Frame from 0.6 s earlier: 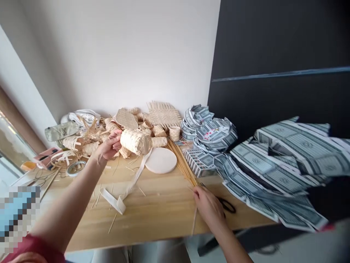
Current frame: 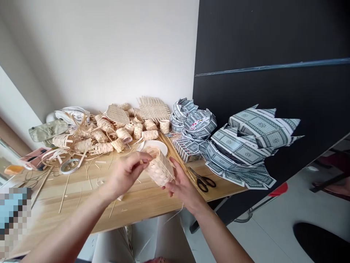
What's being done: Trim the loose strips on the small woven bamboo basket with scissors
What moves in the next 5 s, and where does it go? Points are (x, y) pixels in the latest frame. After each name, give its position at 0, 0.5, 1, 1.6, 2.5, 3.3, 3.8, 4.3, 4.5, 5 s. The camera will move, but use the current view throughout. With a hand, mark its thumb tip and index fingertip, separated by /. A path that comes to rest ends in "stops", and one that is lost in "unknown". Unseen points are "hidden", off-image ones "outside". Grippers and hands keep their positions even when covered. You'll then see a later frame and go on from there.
small woven bamboo basket: (159, 168) (151, 174) (143, 180) (144, 174) (132, 173) (134, 176) (132, 178) (134, 178) stops
black-handled scissors: (200, 179) (200, 179) (200, 179) (200, 179) (199, 180) (198, 189) (177, 201) (174, 195) (171, 194) (170, 192)
long thin bamboo strip: (179, 210) (172, 217) (176, 203) (179, 198) (178, 189) (178, 189) (178, 189) hidden hidden hidden
left hand: (147, 162)/(151, 161) (145, 187)/(138, 155) (146, 181)/(142, 164) (144, 182)/(137, 160) (137, 181)/(126, 158) (134, 182)/(129, 161) (130, 183)/(127, 162) (131, 184)/(131, 162) (132, 184)/(132, 163) (133, 185)/(134, 164)
right hand: (167, 181)/(169, 158) (156, 192)/(152, 173) (163, 175)/(164, 162) (169, 165)/(166, 166) (208, 185)/(203, 182) (196, 190)/(188, 178) (182, 204)/(168, 204) (173, 200)/(164, 196) (168, 202)/(159, 194) (164, 196)/(157, 193)

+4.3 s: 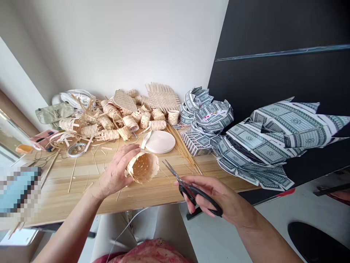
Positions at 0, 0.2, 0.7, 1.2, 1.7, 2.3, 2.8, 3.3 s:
small woven bamboo basket: (143, 167) (145, 167) (145, 169) (146, 172) (140, 166) (133, 173) (137, 176) (142, 179)
black-handled scissors: (187, 188) (182, 186) (180, 184) (179, 182) (179, 191) (177, 182) (169, 177) (170, 178)
left hand: (139, 172)/(141, 150) (140, 173)/(142, 151) (141, 174)/(144, 152) (143, 176)/(146, 155) (139, 178)/(136, 151) (138, 188)/(131, 153) (142, 188)/(135, 158) (145, 195)/(138, 160)
right hand: (189, 194)/(174, 187) (180, 194)/(169, 185) (175, 188)/(167, 184) (178, 188)/(174, 192) (176, 196)/(168, 188) (187, 184)/(173, 168) (177, 179)/(167, 167) (179, 178)/(170, 169)

